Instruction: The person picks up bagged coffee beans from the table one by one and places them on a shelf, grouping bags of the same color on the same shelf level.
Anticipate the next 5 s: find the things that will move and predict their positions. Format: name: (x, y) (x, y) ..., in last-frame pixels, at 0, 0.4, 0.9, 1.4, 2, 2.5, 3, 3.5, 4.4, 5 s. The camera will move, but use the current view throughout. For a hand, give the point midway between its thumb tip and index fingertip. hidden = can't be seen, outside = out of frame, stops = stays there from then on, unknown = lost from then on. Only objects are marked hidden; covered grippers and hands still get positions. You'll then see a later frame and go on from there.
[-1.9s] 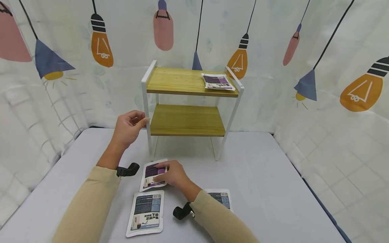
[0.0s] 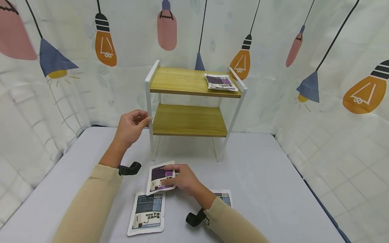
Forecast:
purple and white coffee bag: (161, 178) (163, 177) (164, 174) (166, 170) (167, 167) (169, 164) (170, 161) (172, 158) (173, 149) (174, 145)
right hand: (155, 179) (156, 179) (158, 175) (160, 170) (162, 166) (164, 163) (166, 160) (167, 157) (168, 147) (170, 143)

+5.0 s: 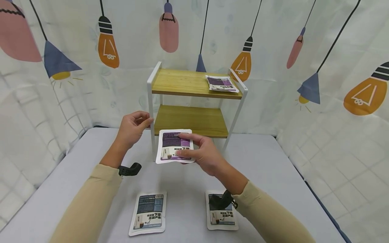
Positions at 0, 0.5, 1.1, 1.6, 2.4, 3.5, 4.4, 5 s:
purple and white coffee bag: (175, 146) (176, 139) (179, 131) (179, 127) (179, 123) (178, 117) (179, 110) (176, 102)
right hand: (172, 144) (172, 138) (175, 129) (176, 126) (176, 121) (175, 115) (176, 108) (174, 99)

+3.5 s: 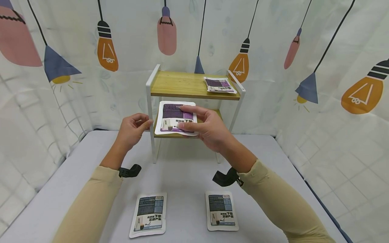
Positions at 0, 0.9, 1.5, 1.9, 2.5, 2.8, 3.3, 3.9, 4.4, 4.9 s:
purple and white coffee bag: (176, 118) (177, 112) (174, 104) (173, 100) (171, 97) (171, 97) (172, 96) (172, 93) (172, 91) (172, 89)
right hand: (174, 116) (175, 110) (172, 101) (170, 97) (168, 98) (167, 98) (167, 96) (168, 93) stops

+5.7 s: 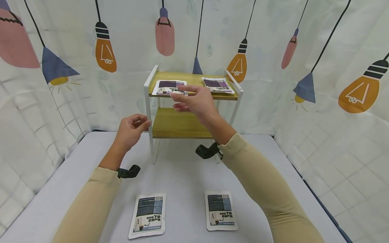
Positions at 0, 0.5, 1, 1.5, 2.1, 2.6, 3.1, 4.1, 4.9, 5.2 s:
right hand: (167, 89) (166, 89) (165, 89) (164, 89) (164, 88) (164, 86) (170, 106) (195, 156) (211, 187) (215, 196)

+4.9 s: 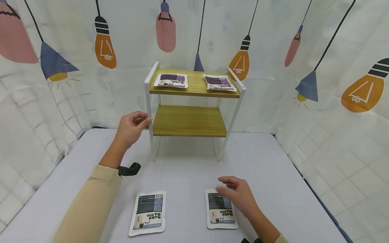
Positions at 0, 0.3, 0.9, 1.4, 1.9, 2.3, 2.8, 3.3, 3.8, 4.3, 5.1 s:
right hand: (211, 186) (215, 194) (217, 206) (215, 207) (214, 207) (212, 209) (213, 209) (212, 209) (213, 209) (213, 209) (212, 206)

